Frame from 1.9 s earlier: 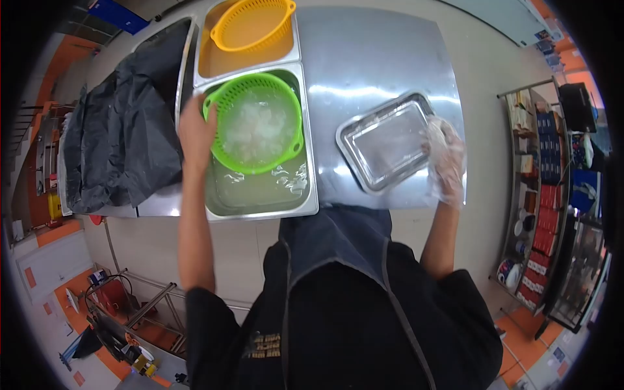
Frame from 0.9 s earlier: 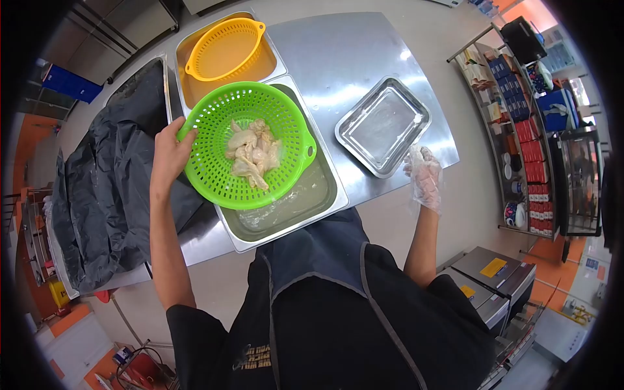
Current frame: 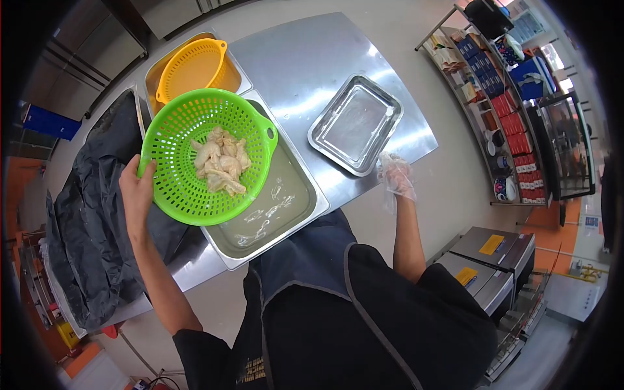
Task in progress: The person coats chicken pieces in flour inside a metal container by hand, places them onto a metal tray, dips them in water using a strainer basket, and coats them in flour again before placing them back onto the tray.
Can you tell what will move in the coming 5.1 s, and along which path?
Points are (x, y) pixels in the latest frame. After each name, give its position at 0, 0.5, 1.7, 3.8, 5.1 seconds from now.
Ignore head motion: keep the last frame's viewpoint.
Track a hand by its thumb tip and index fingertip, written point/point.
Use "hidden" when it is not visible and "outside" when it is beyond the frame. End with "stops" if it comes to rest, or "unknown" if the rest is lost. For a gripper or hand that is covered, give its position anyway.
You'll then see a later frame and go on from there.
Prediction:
green plastic strainer basket: (208, 157) (208, 156) (191, 145) (197, 165) (222, 162)
shallow rectangular metal tray: (355, 125) (355, 124) (360, 111) (349, 107) (367, 119)
bunch of raw chicken pieces: (221, 161) (219, 162) (212, 151) (204, 179) (241, 167)
left hand: (152, 160)/(149, 168) (153, 161)/(147, 171) (132, 169)/(134, 171) (145, 185)/(143, 184) (164, 184)/(164, 174)
right hand: (381, 162)/(381, 163) (372, 153)/(369, 160) (391, 141)/(389, 147) (375, 140)/(379, 143) (387, 162)/(388, 160)

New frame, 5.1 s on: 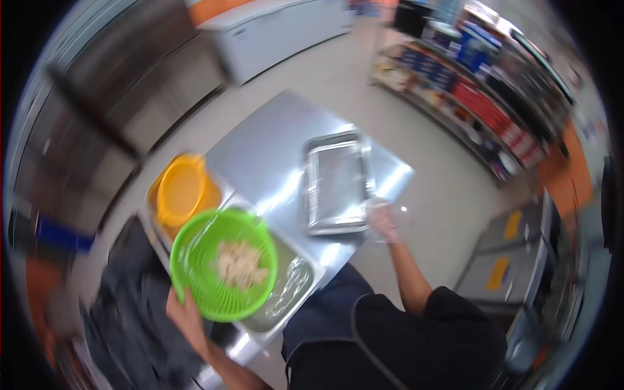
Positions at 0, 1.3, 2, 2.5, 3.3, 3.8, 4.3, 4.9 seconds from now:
green plastic strainer basket: (224, 264) (219, 276) (216, 273) (209, 262) (206, 269) (202, 268) (190, 267) outside
shallow rectangular metal tray: (336, 183) (328, 192) (337, 197) (347, 197) (357, 210) (363, 208) (365, 201) (289, 301)
bunch of raw chicken pieces: (240, 264) (246, 253) (235, 251) (227, 234) (207, 226) (201, 222) (203, 238) outside
left hand: (185, 289)/(183, 282) (189, 310)/(191, 315) (184, 312)/(184, 316) (179, 298)/(178, 295) (155, 307)/(153, 301) (133, 307)/(130, 300) (156, 307)/(159, 307) outside
right hand: (368, 213)/(369, 210) (362, 197)/(364, 201) (370, 203)/(372, 207) (382, 201)/(381, 204) (391, 218)/(390, 223) (397, 221)/(397, 228) (399, 215)/(400, 221) (360, 311)/(355, 303)

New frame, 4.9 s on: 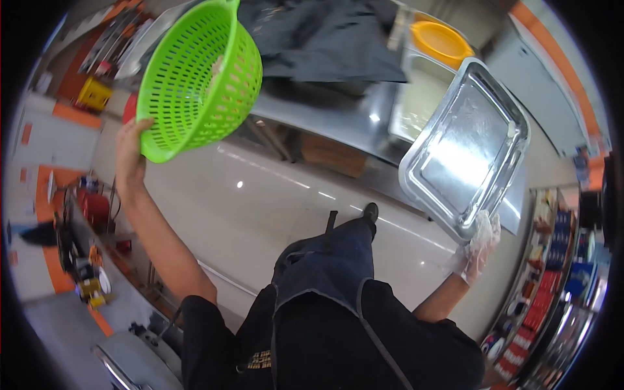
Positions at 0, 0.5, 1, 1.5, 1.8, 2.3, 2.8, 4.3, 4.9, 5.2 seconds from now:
green plastic strainer basket: (199, 80) (105, 138) (92, 65) (121, 39) (124, 33) (123, 15) outside (369, 64) stops
shallow rectangular metal tray: (466, 148) (195, 137) (120, 86) (133, 40) (133, 37) (169, 55) (192, 92) (304, 115) (118, 83) (106, 66)
bunch of raw chicken pieces: (218, 76) (130, 139) (114, 70) (157, 52) (159, 60) stops
left hand: (150, 119)/(155, 113) (89, 169)/(92, 166) (81, 76)/(80, 77) (117, 49)/(115, 49) (120, 44)/(118, 45) (118, 25)/(119, 22) outside (216, 130)/(215, 134) (132, 193)/(135, 192) (123, 172)/(125, 172)
right hand: (483, 212)/(484, 205) (228, 144)/(229, 147) (133, 81)/(135, 83) (132, 52)/(132, 53) (128, 52)/(128, 54) (158, 86)/(164, 83) (189, 126)/(191, 124) (304, 169)/(302, 167) (129, 86)/(132, 88) (114, 70)/(115, 71)

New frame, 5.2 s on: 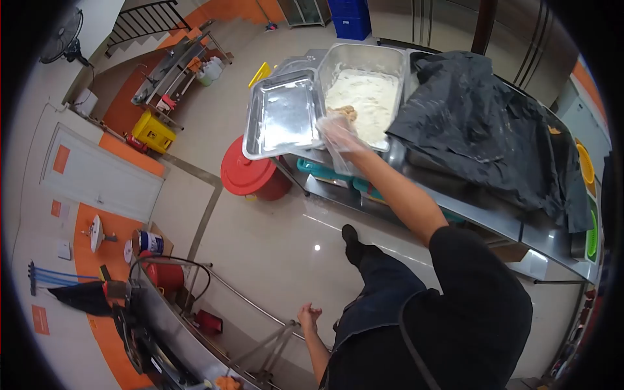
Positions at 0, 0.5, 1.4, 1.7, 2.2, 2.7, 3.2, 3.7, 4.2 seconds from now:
shallow rectangular metal tray: (286, 114) (285, 77) (292, 81) stops
bunch of raw chicken pieces: (343, 115) (343, 115) (343, 115) (343, 115) (343, 115) (345, 125) (354, 135) (361, 144) (347, 148)
left hand: (309, 304)/(310, 303) (265, 270)/(268, 271) (266, 127)/(269, 128) (273, 126)/(276, 129) (289, 112)/(296, 120) stops
right hand: (321, 134)/(322, 136) (299, 80)/(303, 85) (324, 108)/(326, 110) (382, 144)/(389, 146) (314, 130)/(312, 139) (336, 87)/(350, 92) (321, 127)/(329, 128) (360, 109)/(368, 116) (349, 132)/(355, 138)

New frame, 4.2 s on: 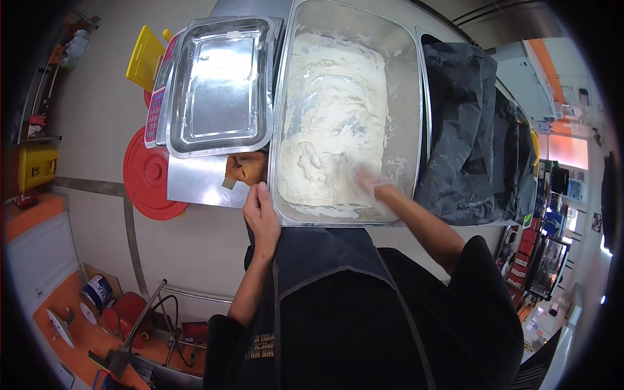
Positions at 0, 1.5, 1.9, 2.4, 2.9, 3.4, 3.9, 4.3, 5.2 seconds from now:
bunch of raw chicken pieces: (314, 162) hidden hidden (314, 153) (316, 158) (317, 162) (291, 134) (328, 119) hidden
left hand: (261, 184)/(268, 196) (267, 186)/(269, 191) (272, 186)/(269, 194) stops
right hand: (340, 171)/(342, 170) (348, 147)/(358, 145) (316, 189)/(326, 179) (303, 192)/(312, 182) (284, 181)/(282, 160) (330, 166)/(343, 166) (315, 118)/(334, 115) (291, 189)/(292, 174) (324, 154)/(332, 154)

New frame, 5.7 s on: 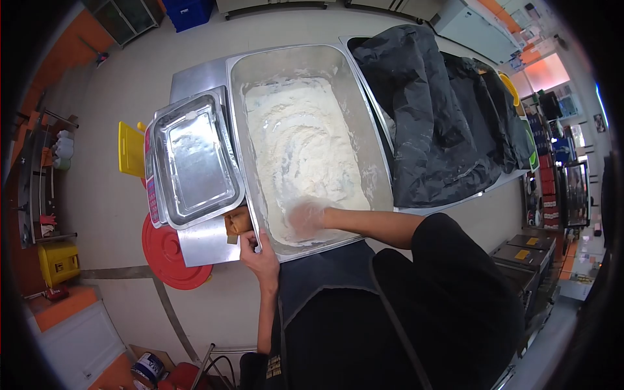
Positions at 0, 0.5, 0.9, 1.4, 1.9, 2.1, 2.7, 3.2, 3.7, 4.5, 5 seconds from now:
bunch of raw chicken pieces: hidden (319, 199) (293, 224) (303, 210) (312, 196) (311, 190) (311, 205) (311, 216) (306, 212) (297, 204) hidden
right hand: (293, 232)/(302, 221) (306, 192)/(324, 185) (283, 208)/(291, 202) (282, 223)/(291, 213) (324, 192)/(338, 189) (307, 230)/(328, 221) (279, 203)/(294, 186) (296, 194)/(306, 188) (282, 229)/(288, 220) (277, 201)/(289, 188) (275, 218)/(280, 198)

